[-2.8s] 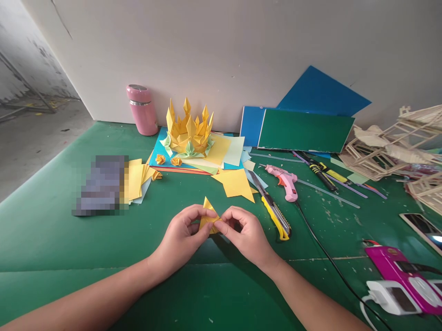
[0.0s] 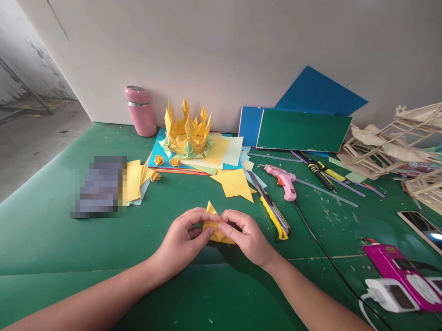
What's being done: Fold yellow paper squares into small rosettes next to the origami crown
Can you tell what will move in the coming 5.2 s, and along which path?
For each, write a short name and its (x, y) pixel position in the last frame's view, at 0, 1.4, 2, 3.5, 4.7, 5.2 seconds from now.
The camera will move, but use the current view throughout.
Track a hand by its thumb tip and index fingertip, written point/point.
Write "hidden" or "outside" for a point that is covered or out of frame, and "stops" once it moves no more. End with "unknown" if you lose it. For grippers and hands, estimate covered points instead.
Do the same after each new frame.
left hand: (213, 226)/(222, 223) (218, 227)/(220, 220) (217, 221)/(214, 212) (214, 214)/(211, 209) (213, 222)/(218, 221) (217, 226)/(213, 215)
right hand: (218, 222)/(230, 236) (213, 224)/(228, 234) (211, 228)/(229, 236) (228, 218)/(215, 218) (227, 219)/(221, 216) (227, 222)/(220, 229)

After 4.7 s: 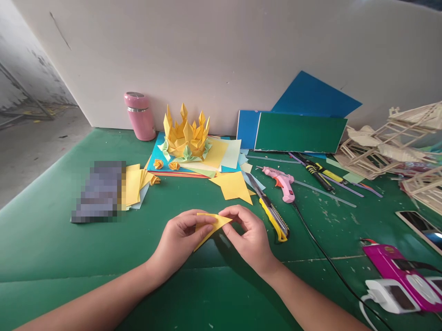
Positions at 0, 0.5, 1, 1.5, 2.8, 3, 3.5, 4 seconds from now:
folded yellow origami paper: (212, 225) (209, 231) (207, 236) (207, 237) (206, 234) (206, 233) (206, 234) (207, 229)
left hand: (212, 225)/(217, 224) (216, 229)/(212, 219) (216, 224)/(209, 221) (218, 227)/(213, 222) (221, 230)/(217, 223) (221, 231)/(217, 222) (221, 228)/(216, 223) (222, 234)/(216, 222)
right hand: (226, 222)/(220, 219) (226, 225)/(219, 232) (222, 226)/(213, 229) (222, 222)/(214, 226) (222, 222)/(217, 231) stops

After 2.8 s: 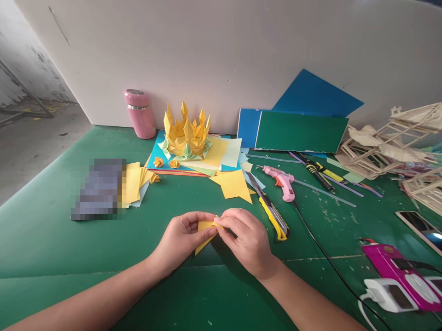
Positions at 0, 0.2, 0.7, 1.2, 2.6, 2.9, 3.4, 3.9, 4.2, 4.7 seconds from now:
left hand: (221, 228)/(217, 221) (220, 229)/(216, 220) (221, 226)/(216, 221) (222, 232)/(216, 220) (216, 223)/(206, 213) (217, 222)/(208, 216) (215, 221)/(202, 218) (216, 224)/(203, 221) (218, 223)/(208, 219) (217, 224)/(211, 228)
right hand: (221, 221)/(217, 229) (221, 220)/(216, 229) (219, 221)/(217, 230) (220, 222)/(217, 231) (215, 223)/(220, 216) (216, 223)/(219, 218) (216, 226)/(218, 220) (215, 224)/(219, 229) stops

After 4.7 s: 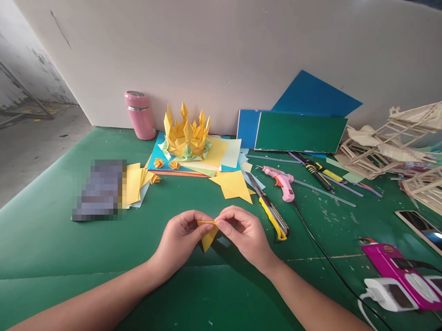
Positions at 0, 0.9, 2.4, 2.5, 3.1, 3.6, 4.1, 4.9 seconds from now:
folded yellow origami paper: (209, 234) (211, 234) (216, 237) (216, 236) (215, 238) (213, 240) (209, 228) (204, 215)
left hand: (217, 224)/(212, 228) (217, 224)/(210, 225) (217, 221)/(212, 230) (216, 221)/(212, 229) (217, 223)/(214, 229) (215, 223)/(212, 228) (211, 216)/(201, 218) (207, 210)/(203, 212)
right hand: (218, 221)/(218, 228) (217, 221)/(218, 228) (213, 225)/(222, 229) (213, 225)/(222, 229) (214, 226)/(223, 233) (215, 226)/(220, 232) (218, 221)/(216, 216) (210, 233)/(217, 232)

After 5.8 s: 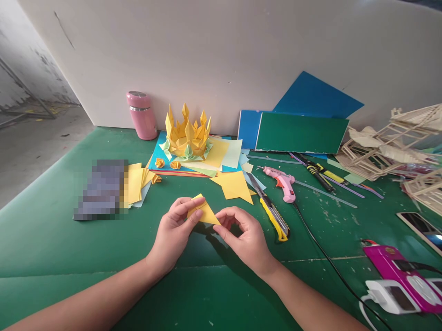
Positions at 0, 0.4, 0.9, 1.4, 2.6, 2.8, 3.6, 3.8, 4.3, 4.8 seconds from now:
folded yellow origami paper: (204, 211) (205, 213) (205, 215) (208, 217) (208, 218) (209, 218) (211, 219) (211, 219) (212, 227) (214, 218)
left hand: (205, 209)/(206, 201) (204, 210)/(209, 202) (211, 219)/(216, 206) (213, 222)/(217, 208) (213, 227)/(219, 213) (212, 227)/(220, 213) (212, 228)/(223, 218) (212, 223)/(222, 219) (219, 228)/(221, 220) (221, 225)/(214, 210)
right hand: (215, 225)/(216, 222) (217, 224)/(217, 230) (217, 222)/(213, 228) (211, 228)/(214, 230) (215, 224)/(216, 230) (215, 224)/(217, 229) (214, 223)/(224, 229) (212, 223)/(225, 229) (214, 222)/(222, 234) (220, 219)/(229, 232)

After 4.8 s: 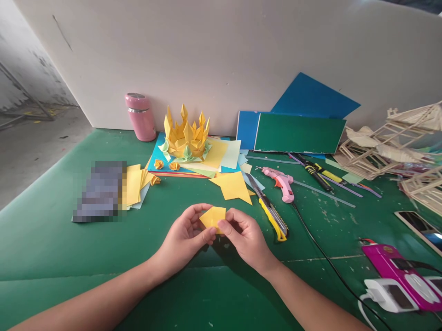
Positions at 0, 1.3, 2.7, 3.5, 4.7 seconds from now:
left hand: (220, 227)/(213, 211) (216, 221)/(207, 225) (210, 213)/(203, 223) (215, 215)/(218, 218) (214, 213)/(212, 219)
right hand: (219, 220)/(228, 233) (217, 223)/(218, 230) (215, 231)/(221, 212) (218, 222)/(215, 220) (217, 224)/(213, 225)

